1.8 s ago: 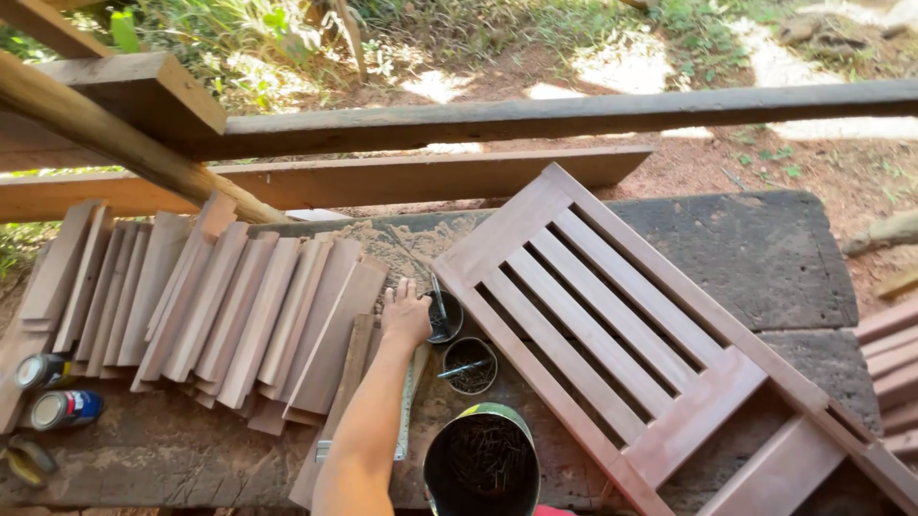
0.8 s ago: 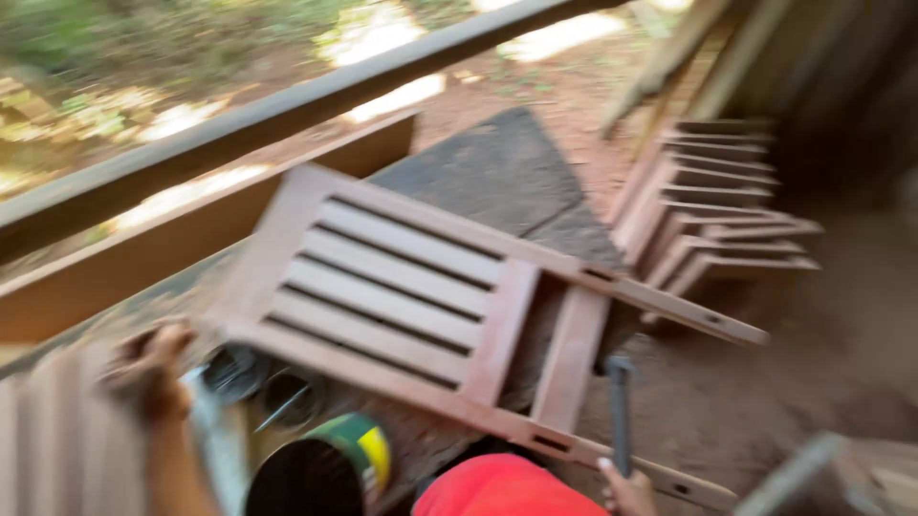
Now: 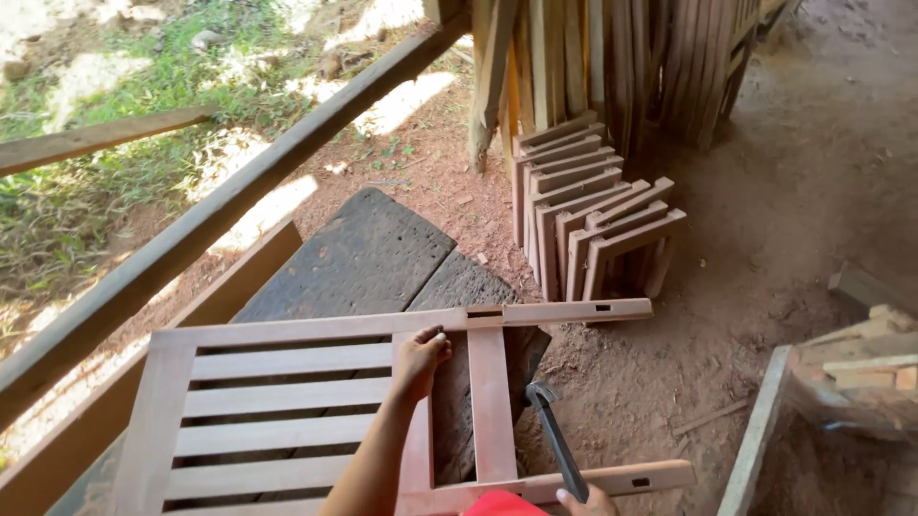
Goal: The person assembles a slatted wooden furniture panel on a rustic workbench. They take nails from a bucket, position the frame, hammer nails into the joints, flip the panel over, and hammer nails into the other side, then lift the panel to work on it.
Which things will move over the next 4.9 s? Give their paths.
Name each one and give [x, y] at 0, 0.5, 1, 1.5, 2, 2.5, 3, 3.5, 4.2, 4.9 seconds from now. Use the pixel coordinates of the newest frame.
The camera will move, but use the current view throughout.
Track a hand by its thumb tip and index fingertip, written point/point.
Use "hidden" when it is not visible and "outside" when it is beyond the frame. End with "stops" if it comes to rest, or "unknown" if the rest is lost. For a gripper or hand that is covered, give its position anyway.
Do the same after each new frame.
claw hammer with black handle: [558, 447] [559, 470] [564, 475] [566, 472] [567, 472] [588, 457] [556, 423] [532, 373] [540, 359] [516, 379]
small metal nail: [438, 330] [466, 324] [468, 329] stops
left hand: [440, 337]/[443, 328] [464, 332]/[465, 325] [469, 336]/[470, 332] [469, 336]/[470, 332] [469, 336]/[471, 332] [471, 335]/[472, 333] [472, 335]/[472, 331] [473, 339]/[474, 334] [463, 346]/[472, 332] [462, 353]/[472, 338]
right hand: [563, 493]/[569, 487] outside/[566, 514] outside outside outside [608, 477]/[586, 495] [562, 435]/[552, 456] [532, 421]/[537, 417] [539, 410]/[543, 416] [523, 421]/[528, 421]

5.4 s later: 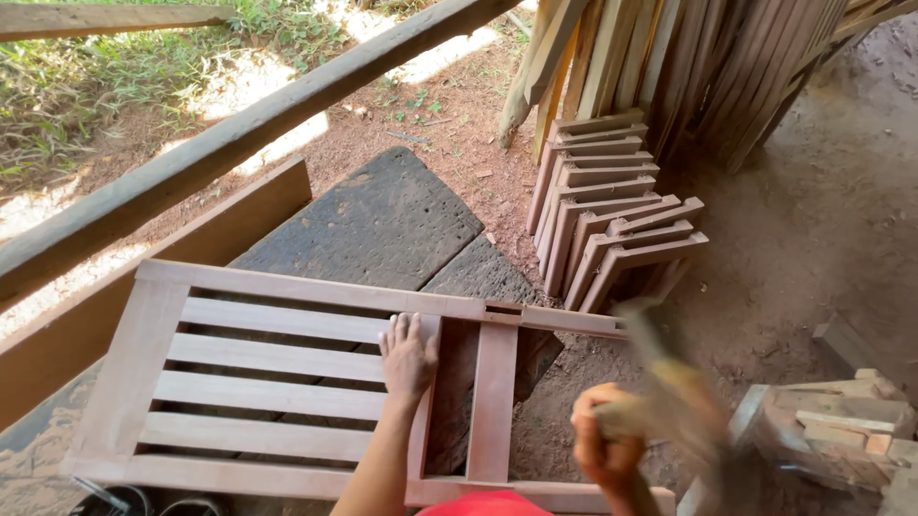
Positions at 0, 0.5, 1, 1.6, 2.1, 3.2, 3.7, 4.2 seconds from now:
claw hammer with black handle: [657, 409] [649, 356] [517, 361] [590, 389] [555, 359] [576, 343] [512, 364] [638, 412]
right hand: [580, 413]/[580, 413] [589, 394]/[589, 398] [521, 401]/[527, 408] [542, 405]/[547, 418] [534, 392]/[536, 391] [549, 390]/[541, 394] [511, 401]/[516, 409] [555, 391]/[552, 396]

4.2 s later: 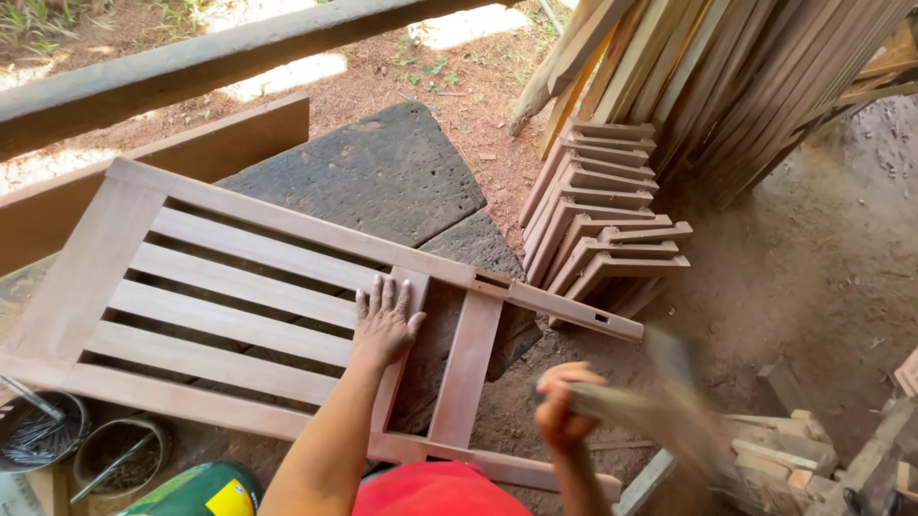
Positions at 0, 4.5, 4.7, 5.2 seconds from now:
claw hammer with black handle: [638, 411] [543, 398] [538, 398] [530, 402]
right hand: [560, 378]/[555, 383] [529, 439]/[530, 461] [523, 438]/[524, 457] [517, 441]/[518, 460]

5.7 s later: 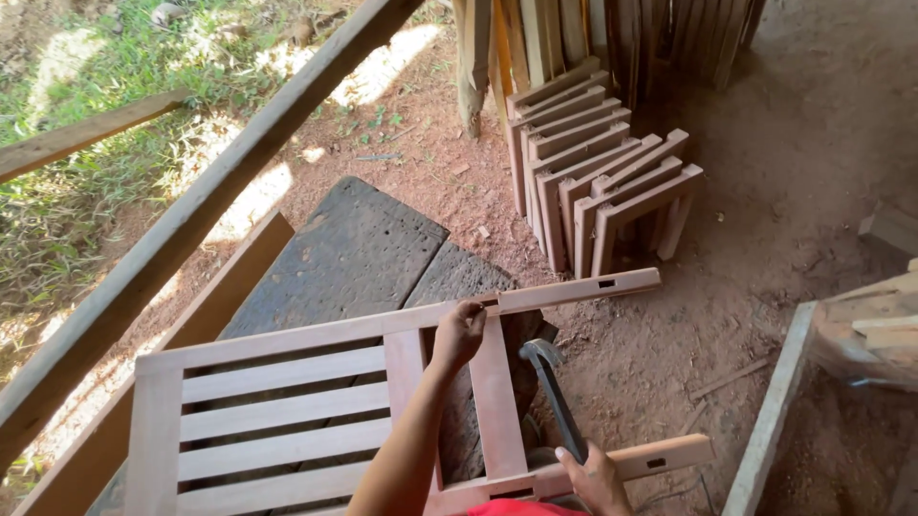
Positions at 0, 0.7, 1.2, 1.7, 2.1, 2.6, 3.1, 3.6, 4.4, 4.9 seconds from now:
claw hammer with black handle: [556, 406] [563, 407] [564, 404] [550, 368] [580, 359] [541, 355] [565, 363] [723, 428] [595, 365] [709, 427]
left hand: [483, 314]/[481, 312] [490, 311]/[493, 309] [493, 315]/[494, 311] [494, 317]/[495, 311] [453, 320]/[455, 297] [419, 343]/[392, 325] stops
right hand: [563, 452]/[571, 461] [566, 452]/[574, 467] [571, 451]/[578, 467] [556, 407]/[558, 410] [575, 407]/[575, 407] [548, 398]/[553, 402] [556, 404]/[562, 415] [614, 417]/[605, 390] [567, 399]/[560, 401] [619, 406]/[612, 381]

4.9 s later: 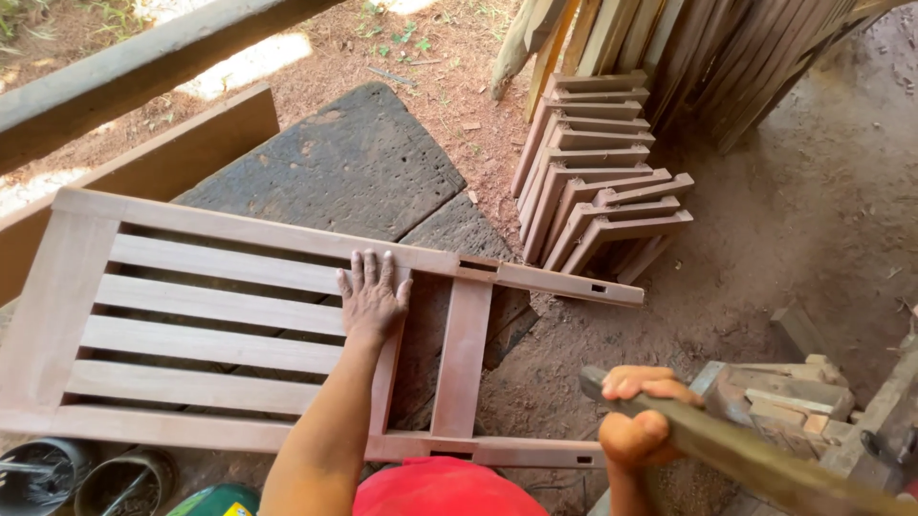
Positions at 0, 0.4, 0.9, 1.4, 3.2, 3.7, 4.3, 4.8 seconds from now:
claw hammer with black handle: [732, 451] [554, 332] [517, 342] [566, 342] [520, 390] [529, 390] [526, 403] [532, 419]
right hand: [646, 408]/[639, 383] [541, 364]/[535, 376] [512, 370]/[515, 374] [534, 374]/[529, 385] [523, 410]/[527, 432] [533, 405]/[539, 429] [524, 408]/[532, 428] [514, 418]/[516, 433]

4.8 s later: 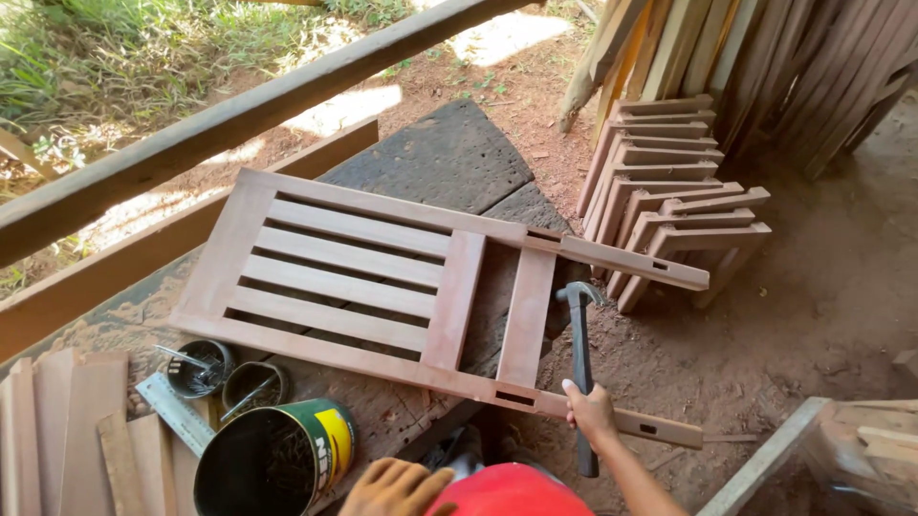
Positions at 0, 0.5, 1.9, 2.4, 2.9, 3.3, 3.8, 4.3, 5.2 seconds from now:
claw hammer with black handle: [581, 361] [583, 361] [534, 387] [415, 411] [395, 401] [402, 411] stops
left hand: [448, 503]/[443, 472] [346, 464]/[317, 448] unknown
right hand: [568, 384]/[570, 400] [568, 385]/[572, 401] [543, 427]/[544, 419] [463, 431]/[457, 402] [450, 418]/[438, 388] [479, 405]/[479, 378] [556, 417]/[575, 395] [553, 418]/[569, 393] [605, 442]/[599, 420]

